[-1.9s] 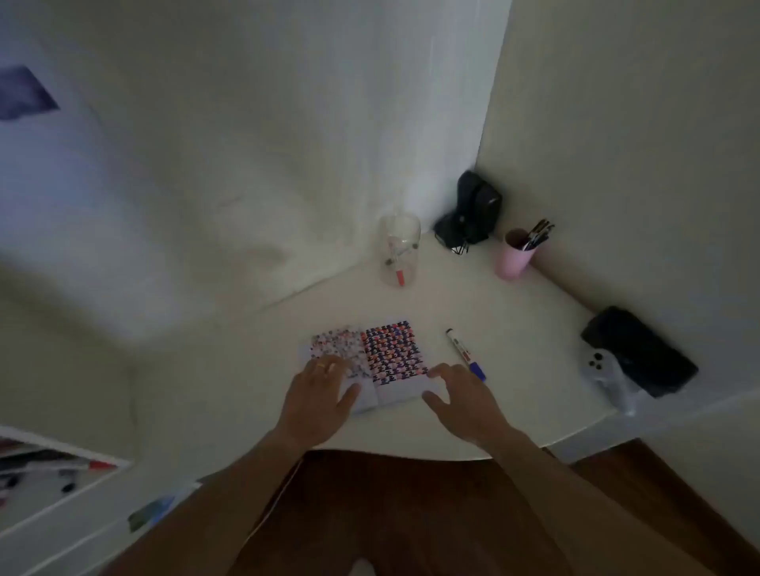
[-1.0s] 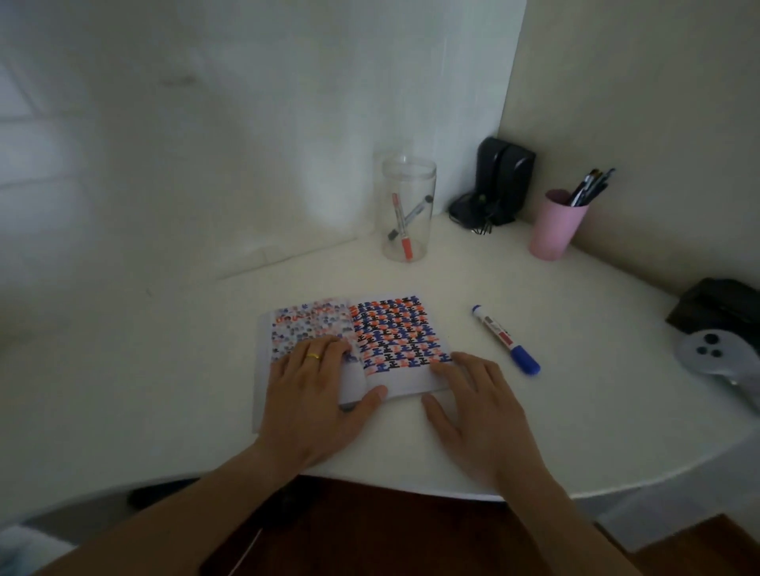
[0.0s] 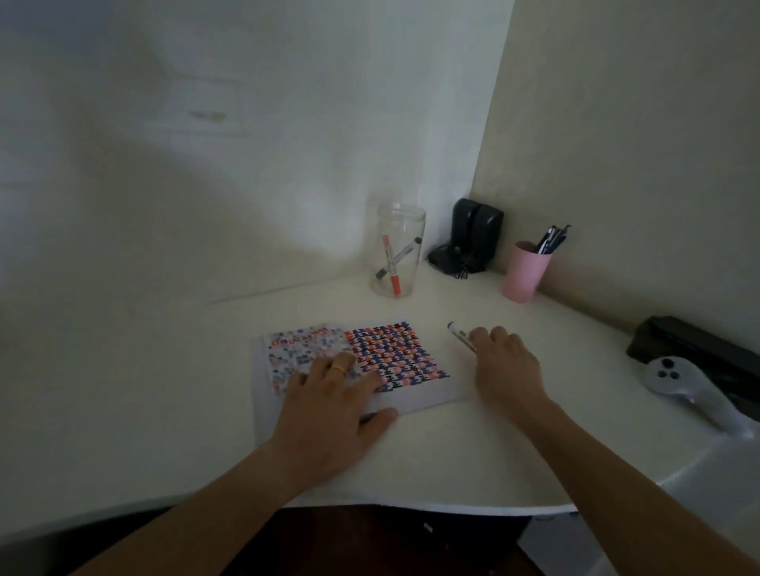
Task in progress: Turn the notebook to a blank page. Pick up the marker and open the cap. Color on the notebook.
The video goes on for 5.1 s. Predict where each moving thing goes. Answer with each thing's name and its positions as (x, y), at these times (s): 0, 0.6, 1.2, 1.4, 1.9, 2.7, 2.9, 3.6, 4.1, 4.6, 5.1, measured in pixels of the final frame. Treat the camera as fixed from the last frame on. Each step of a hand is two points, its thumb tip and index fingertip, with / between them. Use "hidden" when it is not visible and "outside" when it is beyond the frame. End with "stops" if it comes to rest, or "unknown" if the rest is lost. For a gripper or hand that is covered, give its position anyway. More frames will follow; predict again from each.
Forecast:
white marker with blue end: (465, 340) (396, 317) (401, 316) (402, 313) (405, 314) (418, 338) (422, 362) (421, 364) (423, 363) (417, 370) (432, 355)
blue marker cap: (466, 365) (404, 342) (365, 329) (375, 324) (375, 324) (358, 354) stops
left hand: (394, 409)/(377, 385) (349, 322)/(349, 330) (376, 331)/(372, 329) (374, 325)/(370, 344) (378, 326)/(364, 342) (368, 358)/(372, 347) stops
right hand: (487, 354)/(476, 335) (391, 317)/(383, 331) (386, 315)/(376, 326) (384, 312)/(378, 325) (389, 306)/(387, 324) (385, 352)/(387, 351) (389, 375)/(389, 371) (388, 378)/(388, 373) (391, 379)/(389, 374) (383, 384)/(383, 377) (400, 366)/(397, 369)

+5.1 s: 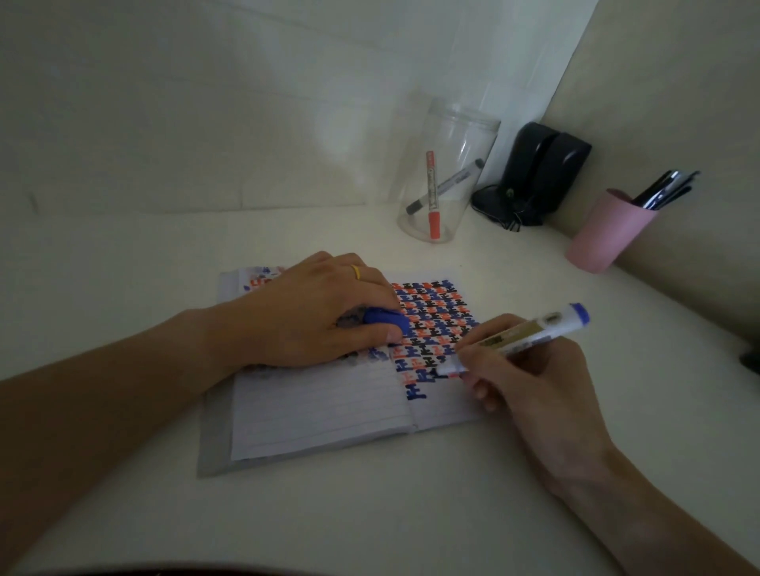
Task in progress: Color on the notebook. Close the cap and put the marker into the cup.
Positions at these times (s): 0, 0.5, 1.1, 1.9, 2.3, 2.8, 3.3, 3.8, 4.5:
white marker with blue end: (511, 341) (502, 270) (470, 267) (442, 279) (439, 302) (430, 302) (464, 316) (485, 212) (532, 67)
blue marker cap: (386, 321) (382, 326) (358, 271) (382, 278) (376, 298) (408, 264) (444, 307) (477, 203) (562, 11)
left hand: (405, 330)/(407, 315) (408, 325)/(409, 311) (366, 273)/(379, 250) (391, 275)/(398, 257) (392, 289)/(400, 277) (416, 280)/(416, 230) (390, 297)/(384, 291) (378, 298)/(383, 295) (376, 285)/(379, 281)
right hand: (457, 351)/(456, 357) (475, 257)/(474, 266) (471, 256)/(466, 251) (462, 270)/(440, 263) (455, 294)/(437, 286) (425, 310)/(433, 272) (423, 296)/(470, 336) (471, 190)/(462, 193) (558, 16)/outside

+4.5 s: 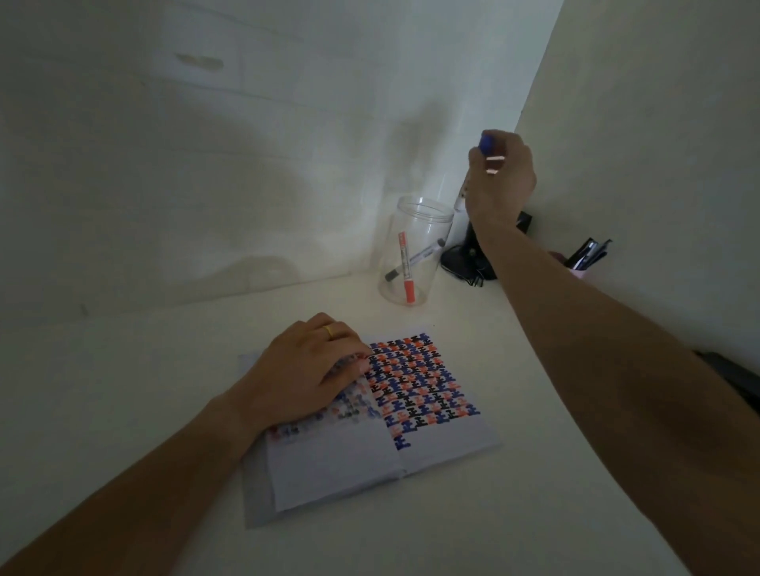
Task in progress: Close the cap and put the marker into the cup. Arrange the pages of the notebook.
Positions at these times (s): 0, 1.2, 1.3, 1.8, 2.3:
white marker with blue end: (470, 181) (418, 271) stops
blue marker cap: (487, 145) (409, 251) stops
left hand: (365, 360)/(368, 353) (371, 377)/(375, 364) (378, 384)/(382, 372) (381, 385)/(388, 370) (379, 383)/(389, 371)
right hand: (482, 154)/(486, 139) (436, 365)/(433, 357) (441, 379)/(438, 370) (437, 379)/(437, 371) (441, 370)/(441, 356)

